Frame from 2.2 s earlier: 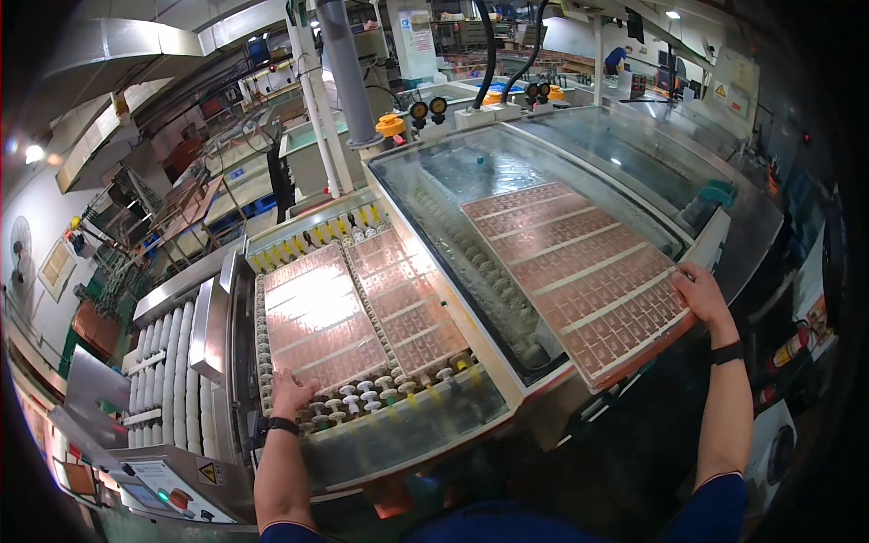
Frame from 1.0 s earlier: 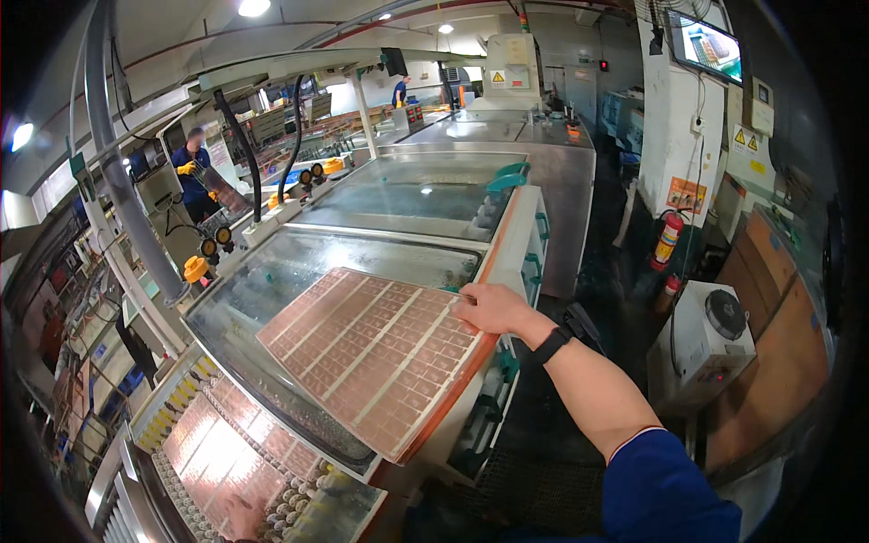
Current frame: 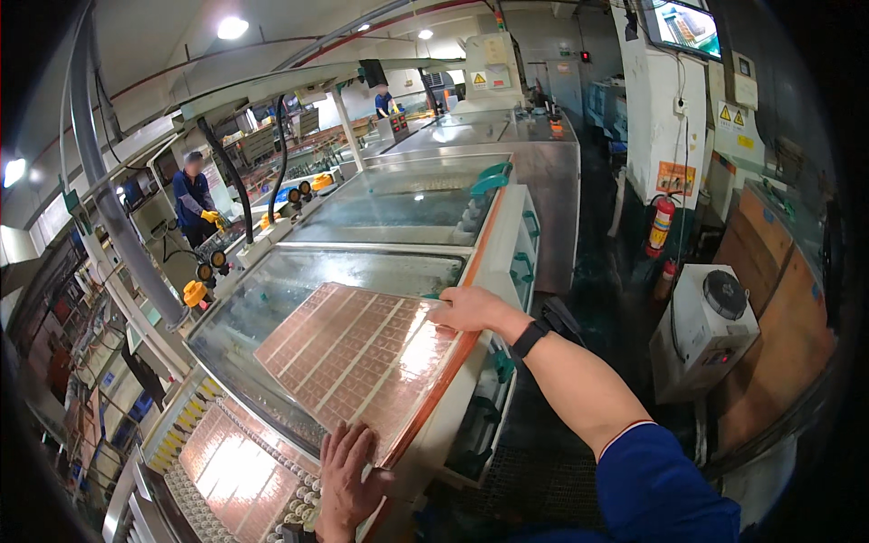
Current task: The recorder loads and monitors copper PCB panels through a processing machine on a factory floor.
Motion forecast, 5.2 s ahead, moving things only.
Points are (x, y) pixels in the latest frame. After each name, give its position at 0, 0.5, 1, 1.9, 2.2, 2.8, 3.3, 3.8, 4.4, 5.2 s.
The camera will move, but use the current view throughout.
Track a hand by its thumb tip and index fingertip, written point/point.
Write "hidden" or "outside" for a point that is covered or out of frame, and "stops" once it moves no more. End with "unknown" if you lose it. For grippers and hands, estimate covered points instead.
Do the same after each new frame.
copper PCB panel: (361, 364) (355, 375) (354, 379) (348, 381) (345, 383) (343, 384) (340, 383) (329, 389) (320, 399) (201, 505)
left hand: (398, 473)/(366, 433) (343, 492)/(328, 469) (324, 492)/(304, 470) (346, 491)/(329, 478) (344, 493)/(328, 479) (339, 490)/(328, 481) (306, 480)/(311, 469) (329, 483)/(320, 471) (308, 465)/(307, 449) outside
right hand: (435, 314)/(448, 308) (438, 314)/(448, 306) (439, 314)/(450, 311) (440, 315)/(454, 314) (441, 316)/(454, 315) (439, 315)/(454, 314) (441, 316)/(456, 314) (440, 317)/(456, 315) (445, 308)/(456, 315) (453, 305)/(455, 293)

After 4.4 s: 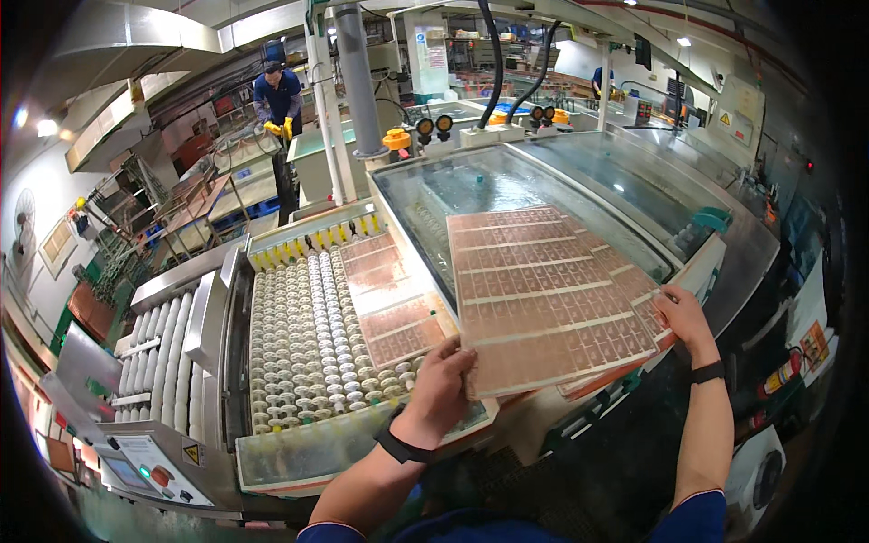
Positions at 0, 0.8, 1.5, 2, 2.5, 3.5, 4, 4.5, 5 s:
copper PCB panel: (540, 299) (326, 331) (398, 309) stops
copper PCB panel: hidden (566, 296) (566, 296) (572, 298) (552, 290) (555, 284) (549, 287) (555, 295) (551, 295)
left hand: (471, 350)/(479, 334) (273, 391)/(275, 391) (376, 363)/(360, 341) (525, 390)/(535, 355) (460, 381)/(462, 348) (453, 356)/(461, 342) (445, 362)/(446, 339) (454, 365)/(450, 342) (448, 373)/(445, 348)
right hand: (659, 297)/(661, 309) (663, 299)/(665, 291) (658, 300)/(658, 310) (657, 285)/(655, 294) (642, 296)/(642, 298) (648, 287)/(655, 294) (645, 293)/(647, 302) (651, 291)/(652, 303) (652, 291)/(656, 298)

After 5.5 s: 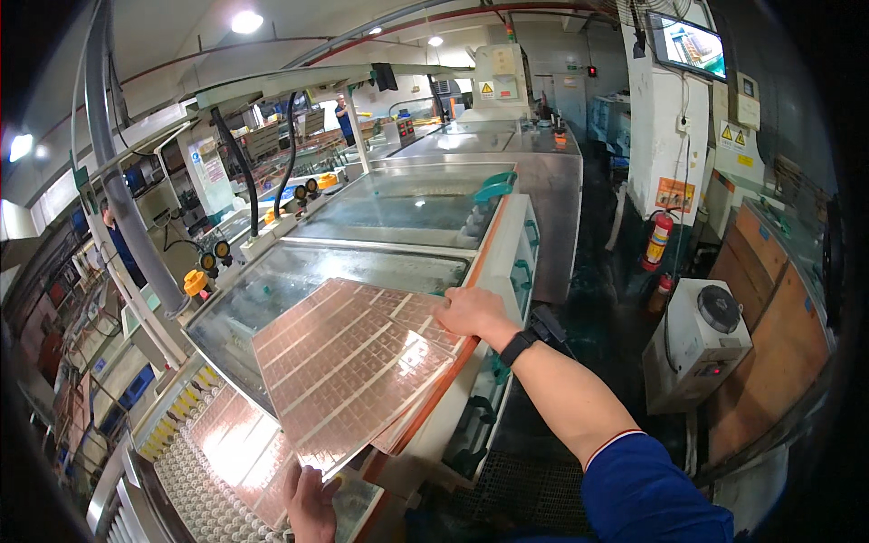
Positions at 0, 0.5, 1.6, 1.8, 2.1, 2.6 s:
copper PCB panel: (353, 367) (352, 366) (357, 366) (348, 367) (333, 372) (330, 360)
left hand: (322, 486)/(300, 461) (311, 472)/(309, 459) (325, 465)/(328, 450) (324, 463)/(328, 450) (320, 475)/(317, 453) (303, 467)/(307, 460)
right hand: (438, 306)/(454, 306) (439, 308)/(454, 305) (448, 308)/(465, 309) (444, 308)/(460, 309) (438, 332)/(444, 330) (463, 307)/(462, 299)

